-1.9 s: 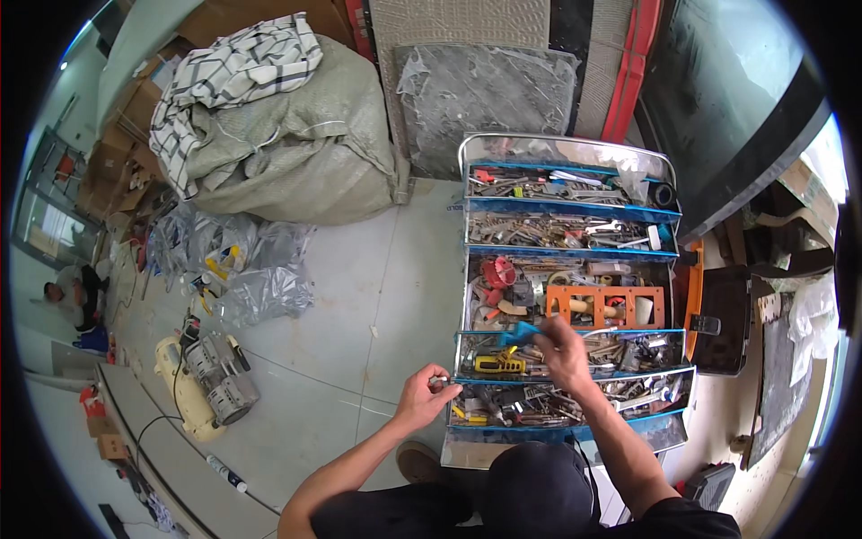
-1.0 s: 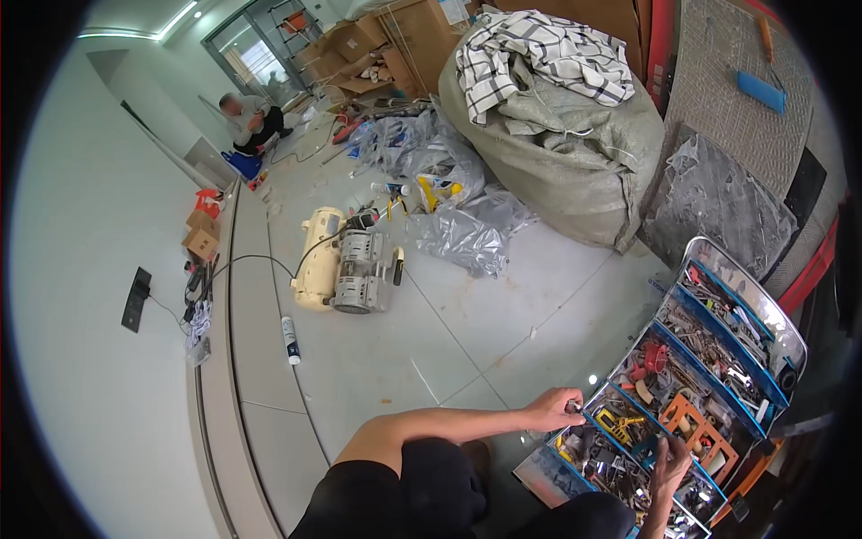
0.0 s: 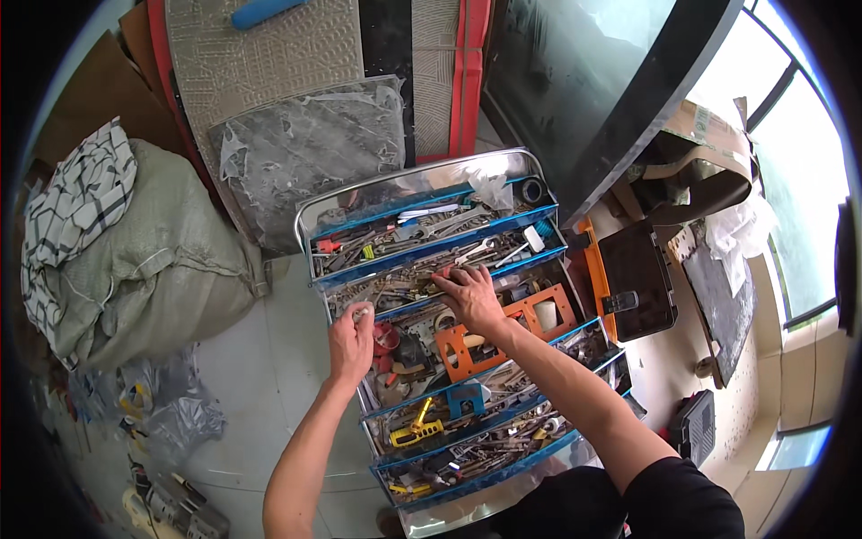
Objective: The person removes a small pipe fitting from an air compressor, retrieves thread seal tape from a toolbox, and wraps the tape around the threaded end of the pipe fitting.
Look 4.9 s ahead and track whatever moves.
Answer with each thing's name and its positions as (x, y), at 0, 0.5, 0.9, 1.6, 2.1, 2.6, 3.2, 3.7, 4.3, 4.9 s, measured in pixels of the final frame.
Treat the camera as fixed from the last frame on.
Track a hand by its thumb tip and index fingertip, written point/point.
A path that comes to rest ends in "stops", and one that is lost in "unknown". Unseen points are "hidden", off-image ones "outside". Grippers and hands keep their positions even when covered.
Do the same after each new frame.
small metal pipe fitting with copper tube: (360, 314) (360, 287) (358, 292) (353, 289) (328, 332) (376, 385) (374, 383) (364, 384) (370, 380) (374, 372)
left hand: (366, 310)/(367, 310) (367, 286)/(363, 290) (362, 286)/(360, 293) (358, 281)/(357, 292) (334, 324)/(340, 336) (379, 386)/(373, 386) (376, 381)/(369, 387) (367, 380)/(362, 386) (371, 378)/(364, 381) (376, 373)/(369, 374)
right hand: (445, 299)/(437, 274) (465, 260)/(469, 238) (461, 216)/(458, 203) (508, 231)/(506, 224) (513, 332)/(520, 331) (515, 323)/(526, 332) (518, 324)/(523, 329) (511, 322)/(518, 298) (510, 322)/(512, 297) (514, 316)/(515, 297)

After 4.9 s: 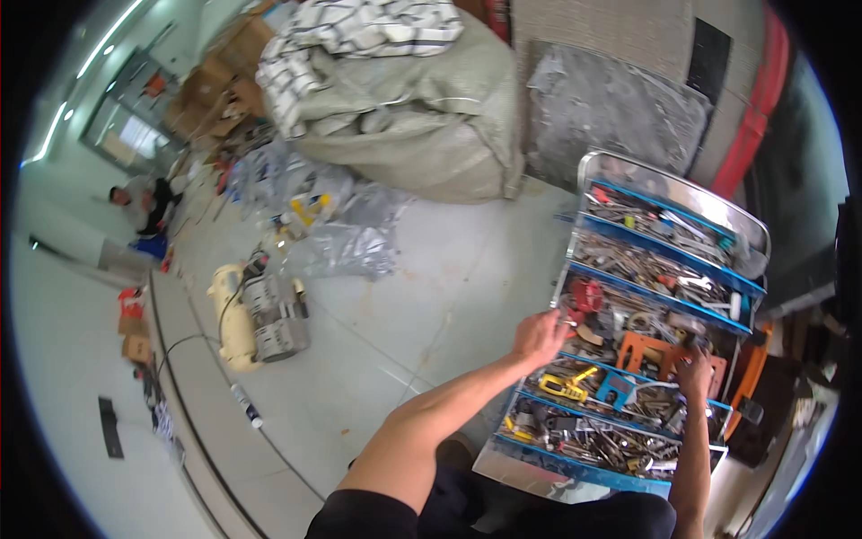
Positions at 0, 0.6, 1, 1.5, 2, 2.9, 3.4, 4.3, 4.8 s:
orange template plate with cutouts: (671, 362) (677, 359) (676, 360) (676, 365) (739, 304) (701, 326) (696, 334) (673, 352) (675, 352)
right hand: (680, 361)/(691, 347) (686, 358)/(696, 343) (685, 358)/(695, 341) (697, 355)/(703, 344) (751, 336)/(752, 330) (711, 333)/(711, 323) (710, 336)/(711, 329) (681, 348)/(685, 329) (707, 410)/(712, 401)

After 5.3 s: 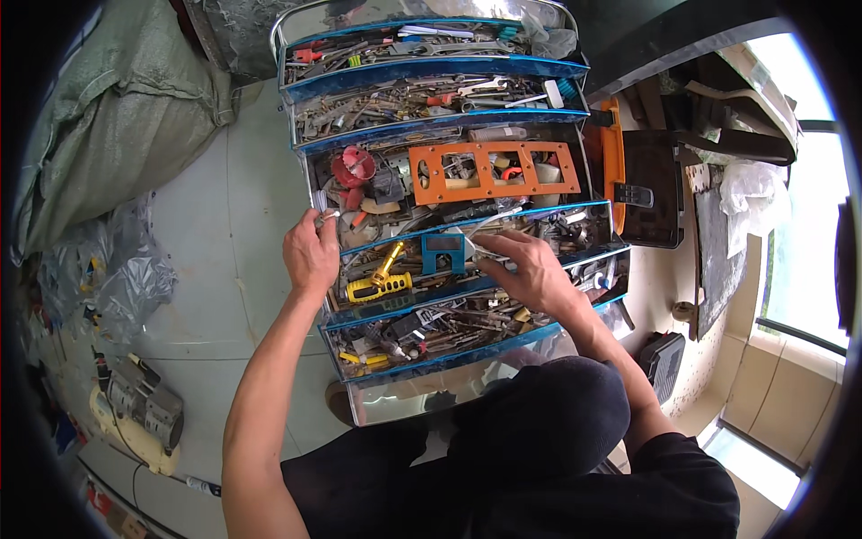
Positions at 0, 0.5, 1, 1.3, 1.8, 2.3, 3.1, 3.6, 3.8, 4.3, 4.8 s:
small metal pipe fitting with copper tube: (326, 216) (325, 217) (324, 216) (296, 204) (246, 536) (237, 535) (251, 521) (249, 530) (256, 514) (250, 520) (245, 517)
left hand: (330, 214)/(323, 218) (331, 215)/(326, 219) (327, 214)/(321, 213) (299, 208)/(298, 215) (198, 516)/(242, 523) (188, 528)/(222, 496) (208, 511)/(249, 519) (223, 518)/(257, 529) (229, 512)/(259, 514) (218, 512)/(253, 519) (213, 512)/(242, 512)
right hand: (490, 264)/(487, 237) (496, 269)/(502, 255) (591, 299)/(610, 276) (557, 298)/(590, 254) (559, 282)/(591, 254) (484, 325)/(490, 300) (470, 314)/(465, 289) stops

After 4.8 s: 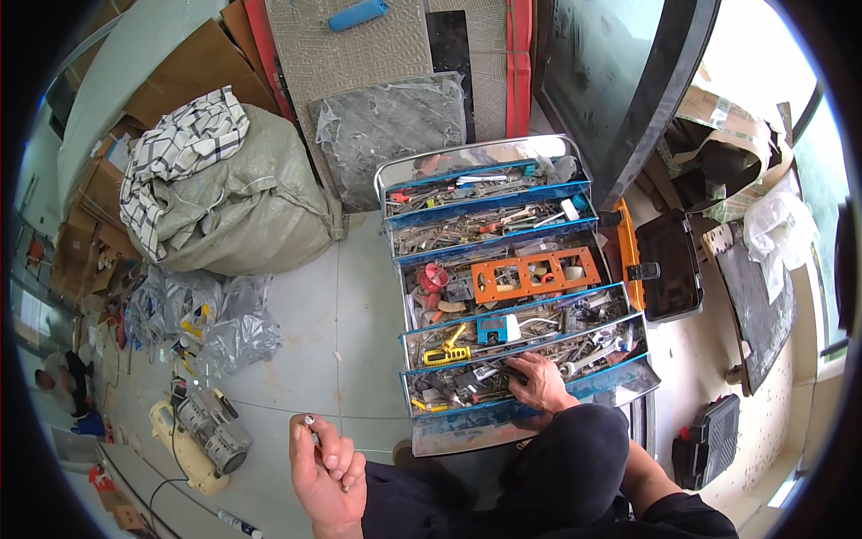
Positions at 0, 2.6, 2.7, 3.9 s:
small metal pipe fitting with copper tube: (314, 433) (307, 434) (304, 437) (343, 403)
left hand: (291, 425)/(316, 425) (282, 426)/(308, 428) (280, 425)/(306, 428) (325, 416)/(340, 382)
right hand: (514, 381)/(509, 361) (521, 375)/(513, 356) (520, 374)/(512, 355) (531, 368)/(520, 353)

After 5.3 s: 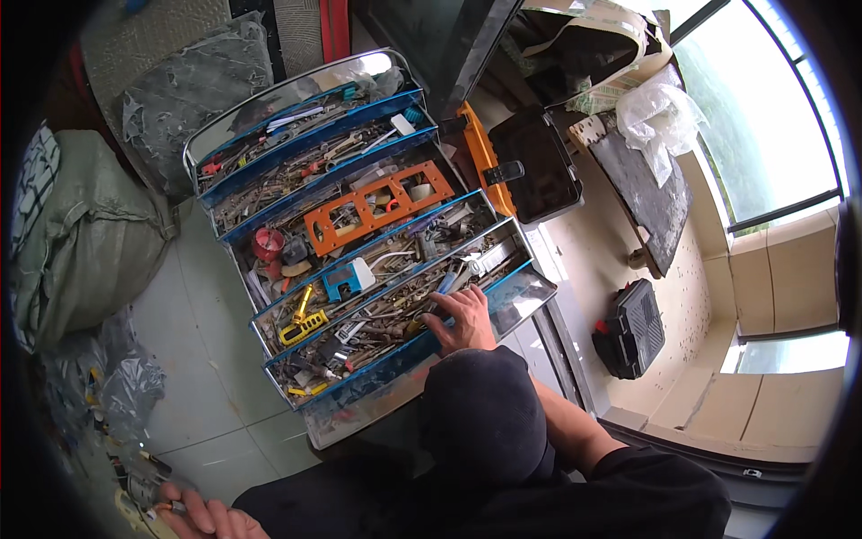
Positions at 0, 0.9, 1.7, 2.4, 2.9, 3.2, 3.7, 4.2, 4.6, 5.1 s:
small metal pipe fitting with copper tube: (172, 507) (175, 512) (181, 515) (188, 488) (189, 483) (196, 487) (181, 524) (161, 480) hidden hidden
yellow-handled screwdriver: (303, 327) (303, 327) (303, 327) (303, 327) (303, 327) (303, 327) (303, 327) (303, 327) (303, 327) (325, 316)
gold cylindrical tool: (304, 302) (304, 302) (304, 302) (304, 302) (304, 302) (304, 302) (304, 302) (346, 271) (380, 248) (391, 264)
left hand: (163, 514)/(169, 489) (163, 514)/(170, 492) (165, 518)/(174, 499) (172, 485)/(195, 472) (164, 477)/(186, 460) (174, 484)/(190, 466) (165, 523)/(173, 507) (148, 480)/(166, 473) (142, 457)/(160, 450) (144, 429)/(163, 426)
right hand: (428, 316)/(433, 298) (451, 275)/(468, 261) (458, 271)/(471, 265) unknown

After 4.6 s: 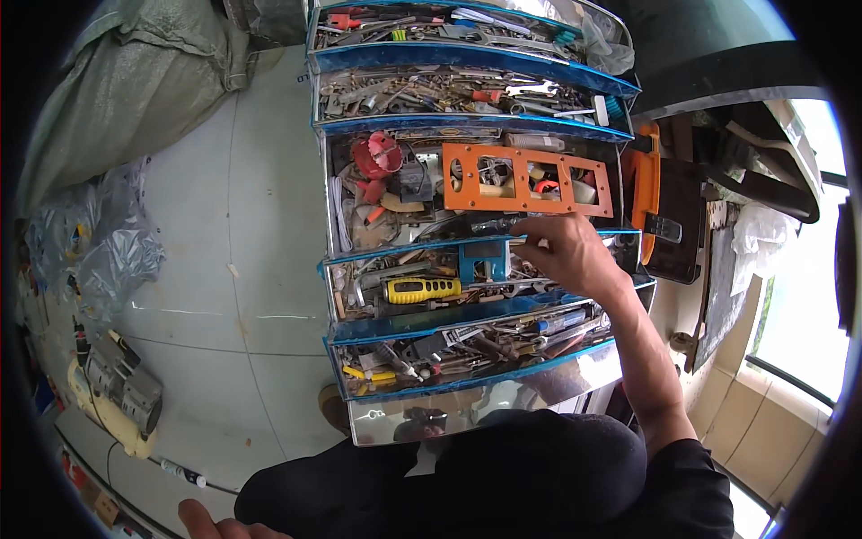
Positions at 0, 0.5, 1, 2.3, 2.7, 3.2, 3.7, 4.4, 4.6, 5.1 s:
small metal pipe fitting with copper tube: hidden hidden hidden (152, 501) (195, 524) (181, 533) (181, 529) (169, 527) (150, 531) (157, 532)
yellow-handled screwdriver: (423, 288) (440, 289) (456, 289) (547, 173) (544, 165) (560, 184) (602, 213) (558, 233) (549, 246) (549, 246)
gold cylindrical tool: (535, 244) (542, 268) stops
left hand: outside (162, 501)/(204, 512) (140, 434)/(181, 441) (130, 506)/(162, 510) (171, 512)/(197, 509) (157, 521)/(178, 524) (155, 516)/(178, 522) (148, 521)/(157, 513) (142, 529)/(150, 512) (145, 525)/(161, 513)
right hand: (526, 253)/(518, 235) (394, 313)/(390, 311) (390, 314)/(395, 309) (535, 150)/(533, 122) (554, 133)/(536, 148) (556, 158)/(555, 148) (594, 214)/(612, 196) (605, 233)/(609, 227) (578, 297)/(581, 291) (464, 358)/(453, 330)

